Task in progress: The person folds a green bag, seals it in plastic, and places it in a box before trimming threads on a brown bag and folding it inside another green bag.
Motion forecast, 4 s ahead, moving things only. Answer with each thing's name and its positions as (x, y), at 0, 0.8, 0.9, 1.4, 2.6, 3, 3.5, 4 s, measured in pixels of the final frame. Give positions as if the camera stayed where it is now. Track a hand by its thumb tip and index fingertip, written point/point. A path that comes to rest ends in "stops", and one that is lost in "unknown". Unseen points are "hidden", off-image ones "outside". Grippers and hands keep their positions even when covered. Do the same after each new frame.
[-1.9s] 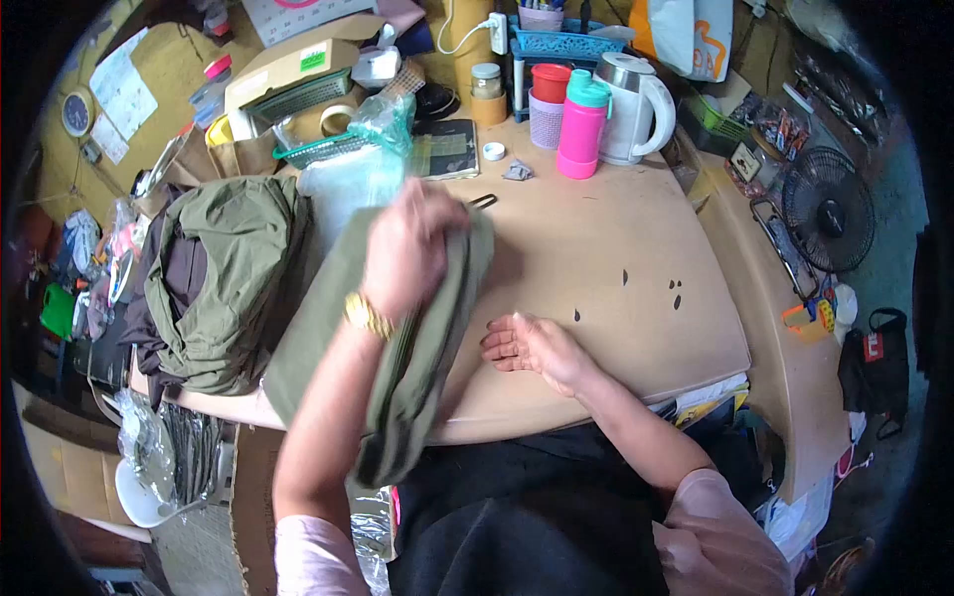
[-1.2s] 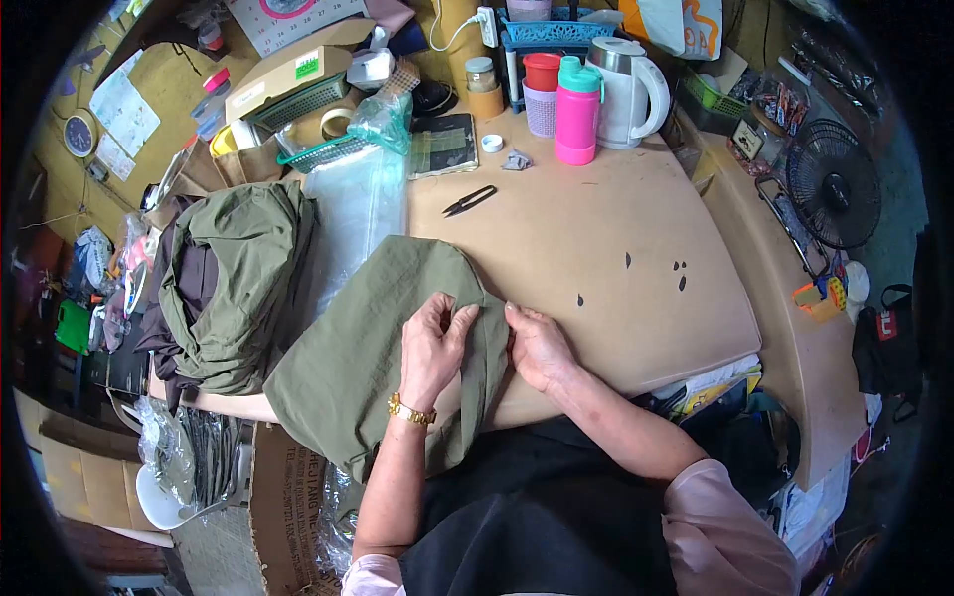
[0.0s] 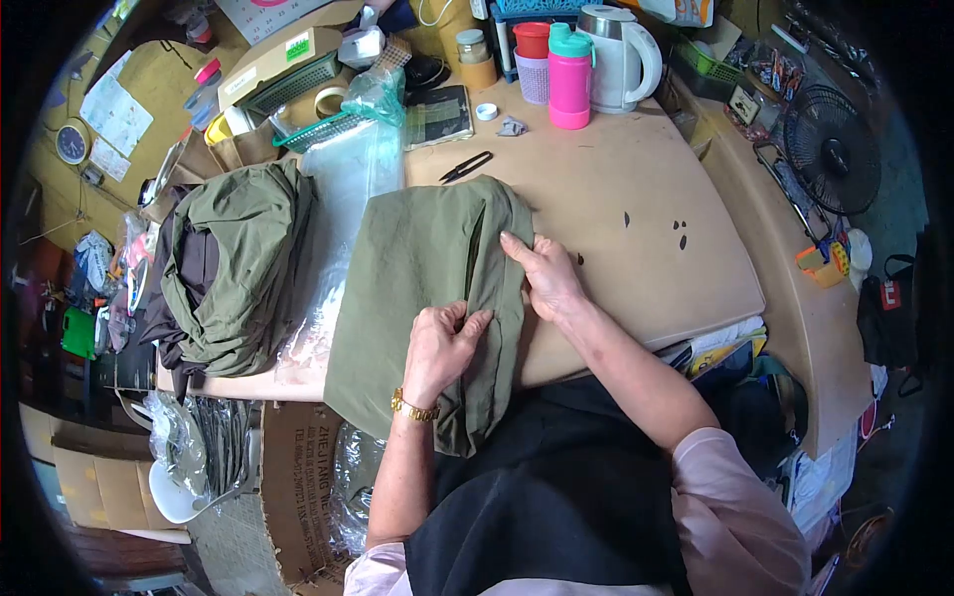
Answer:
olive green fabric shoulder bag: (429, 298) (447, 276) (445, 279) (501, 277) (509, 296) (483, 291) stops
left hand: (485, 311)/(459, 333) (527, 328)/(499, 338) (502, 314)/(493, 328) (479, 322)/(468, 292) (410, 344)/(403, 332) (409, 356)/(411, 309) (443, 272)/(441, 253) (436, 289)/(439, 278)
right hand: (501, 236)/(494, 236) (532, 250)/(524, 248) (544, 251)/(532, 250) (632, 226)/(648, 201) (632, 294)/(619, 268) (597, 303)/(579, 264) (519, 228)/(513, 213) (524, 251)/(536, 255)

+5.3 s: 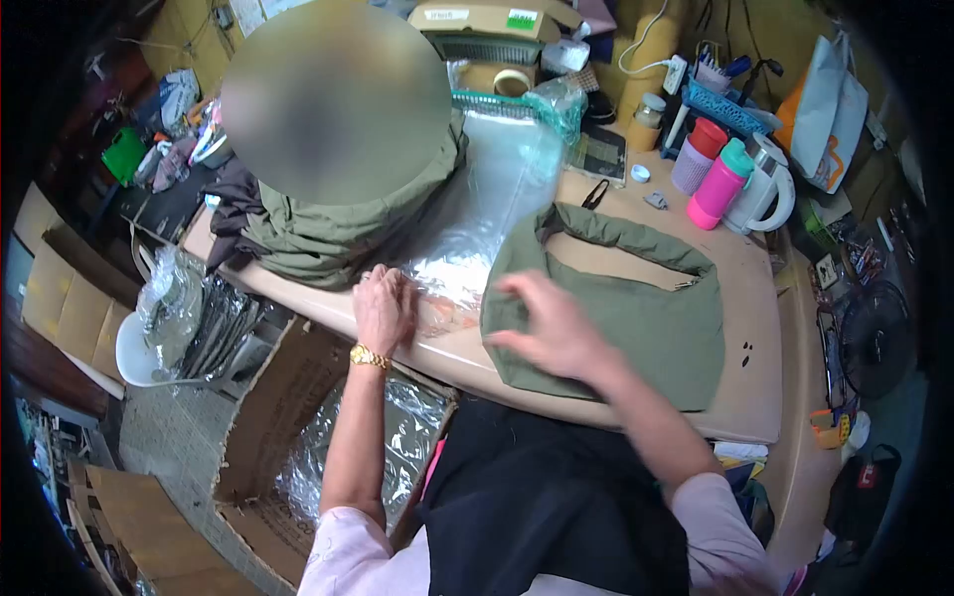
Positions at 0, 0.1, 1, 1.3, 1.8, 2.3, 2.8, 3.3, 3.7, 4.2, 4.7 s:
clear plastic packaging bag: (480, 223) (481, 214) (482, 205) (483, 211) (461, 239) (245, 413) (406, 346) (535, 382) (559, 390) (542, 399) (544, 403)
left hand: (407, 287)/(403, 280) (406, 259)/(401, 258) (445, 238)/(443, 227) (423, 255)/(424, 238) (384, 302)/(387, 281) (87, 506)/(86, 501) (578, 387)/(580, 351) (624, 353)/(620, 272) (589, 331)/(583, 306) (591, 287)/(596, 304) (578, 298)/(579, 327)
right hand: (494, 334)/(504, 286) (438, 290)/(447, 261) (457, 271)/(461, 224) (436, 250)/(446, 218) (401, 299)/(400, 281) (387, 297)/(386, 281) (586, 297)/(564, 299) (722, 339)/(698, 319) (737, 337)/(755, 320) (625, 320)/(626, 321) (582, 343)/(602, 355)

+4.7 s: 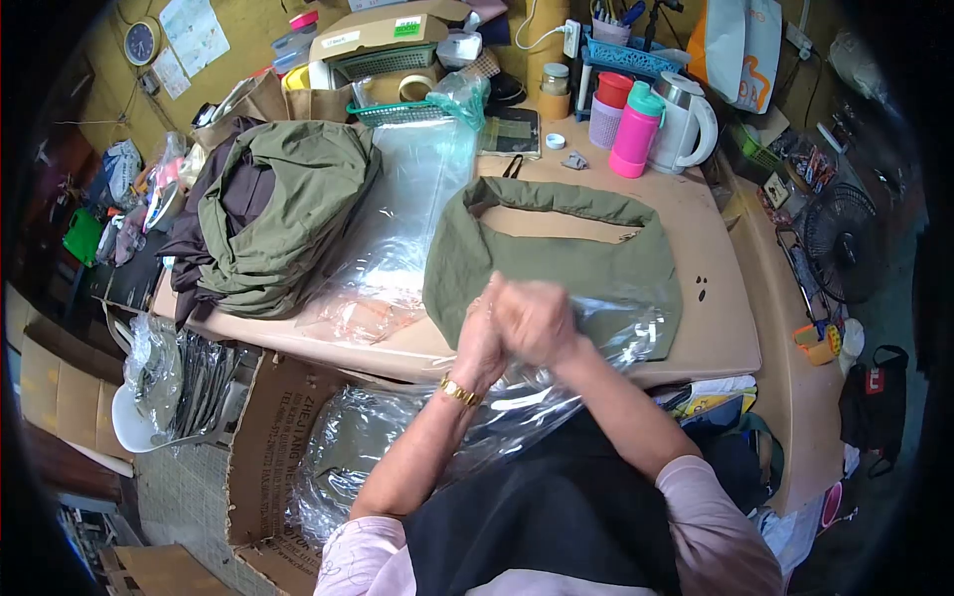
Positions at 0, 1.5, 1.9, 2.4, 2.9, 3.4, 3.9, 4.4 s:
clear plastic packaging bag: (499, 380) (506, 395) (479, 391) (528, 364) (525, 363) (504, 377) (536, 365) (469, 373)
left hand: (488, 269)/(494, 296) (482, 282)/(488, 306) (434, 251)/(440, 267) (508, 287)/(500, 304) (386, 295)/(389, 296) (375, 287)/(390, 299) (432, 348)/(443, 336) (353, 252)/(366, 254)
right hand: (488, 308)/(517, 316) (511, 314)/(521, 325) (520, 396)/(523, 386) (516, 321)/(528, 284) (682, 305)/(680, 308) (639, 327)/(633, 346) (724, 256)/(684, 266) (601, 368)/(598, 359)

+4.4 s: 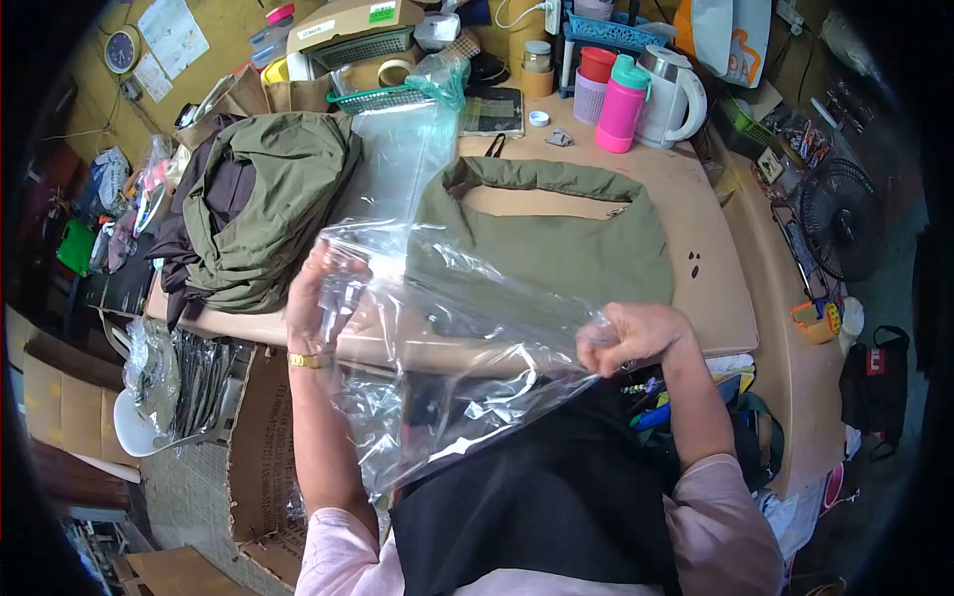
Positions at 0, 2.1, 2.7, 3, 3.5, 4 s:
olive green fabric shoulder bag: (540, 253) (532, 261) (568, 264) (565, 244) (552, 259) (597, 229)
clear plastic packaging bag: (447, 358) (317, 201) (443, 199) (505, 229) (346, 255) (430, 207)
left hand: (325, 240)/(339, 242) (218, 261)/(230, 239) (513, 288)/(493, 258) (499, 340)/(500, 301) (266, 344)/(296, 358) (382, 245)/(392, 150)
right hand: (588, 349)/(584, 340) (597, 292)/(599, 244) (629, 352)/(608, 338) (649, 197)/(624, 183) (513, 233)/(503, 217) (642, 214)/(645, 189)

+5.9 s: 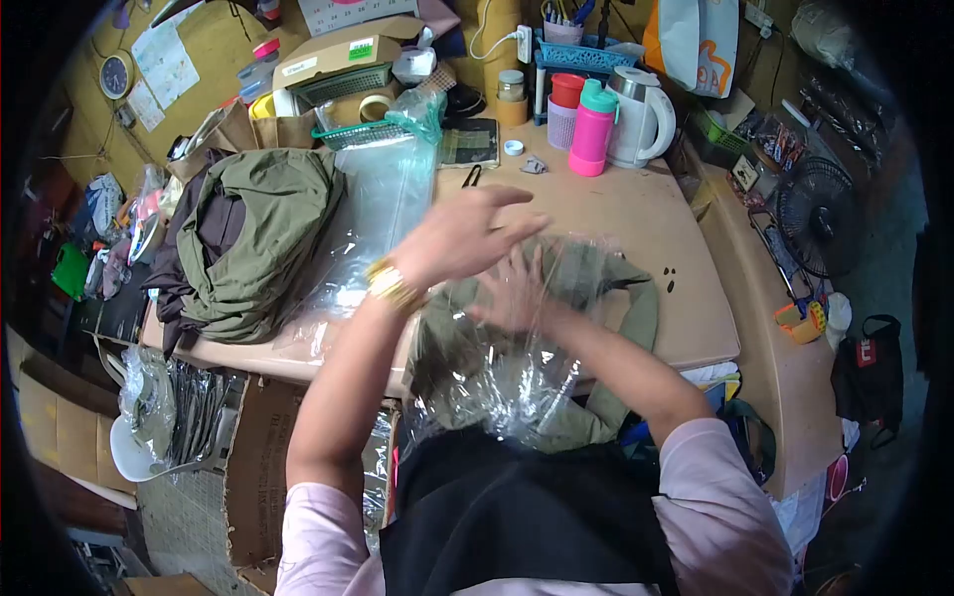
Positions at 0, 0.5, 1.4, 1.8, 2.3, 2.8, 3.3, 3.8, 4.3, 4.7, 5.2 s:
olive green fabric shoulder bag: (529, 340) (532, 347) (597, 284) (595, 301) (561, 297) (543, 330) (547, 323) (546, 321) (457, 298) (434, 307) (434, 316)
clear plastic packaging bag: (514, 343) (548, 344) (605, 306) (602, 311) (564, 315) (551, 335) (555, 330) (550, 327) (488, 311) (478, 287) (463, 317)
left hand: (538, 226)/(520, 194) (639, 236)/(629, 237) (572, 427)/(578, 413) (484, 275)/(463, 273) (506, 391)/(461, 315) (423, 327)/(421, 339) (446, 336)/(403, 310) (416, 299)/(407, 288) (332, 334)/(306, 319) (299, 346)/(276, 322) (335, 399)/(338, 392)
right hand: (468, 307)/(469, 258) (468, 324)/(448, 277) (539, 284)/(540, 235) (505, 315)/(498, 264) (460, 329)/(447, 273) (523, 273)/(535, 234) (511, 282)/(500, 255) (462, 355)/(427, 305) (518, 297)/(486, 277) (604, 167)/(603, 107) (642, 270)/(616, 271)

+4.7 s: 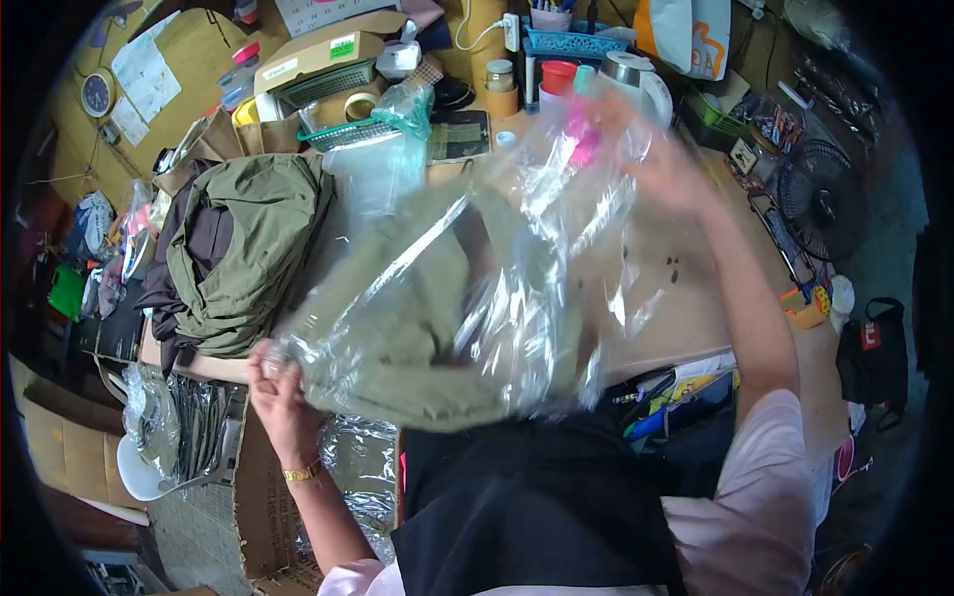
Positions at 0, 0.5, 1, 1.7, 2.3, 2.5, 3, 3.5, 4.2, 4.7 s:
olive green fabric shoulder bag: (432, 313) (433, 318) (431, 185) (418, 318) (432, 314) (437, 309) (428, 306) (426, 305) (429, 310) (436, 303)
clear plastic packaging bag: (477, 291) (463, 318) (457, 161) (487, 303) (507, 302) (500, 315) (472, 305) (472, 295) (463, 296) (477, 297)
left hand: (295, 363)/(269, 339) (337, 412)/(339, 404) (300, 273)/(305, 283) (303, 317)/(305, 337) (344, 276)/(333, 292) (349, 270)/(334, 282) (449, 304)/(415, 270) (527, 248)/(531, 234) (432, 315)/(409, 280) (433, 319)/(409, 281)
right hand: (605, 159)/(601, 95) (647, 264)/(619, 265) (601, 1)/(608, 5) (628, 170)/(628, 198) (655, 267)/(647, 260) (689, 290)/(685, 275) (569, 287)/(561, 275) (604, 259)/(594, 246) (519, 232)/(495, 247) (581, 214)/(575, 213)

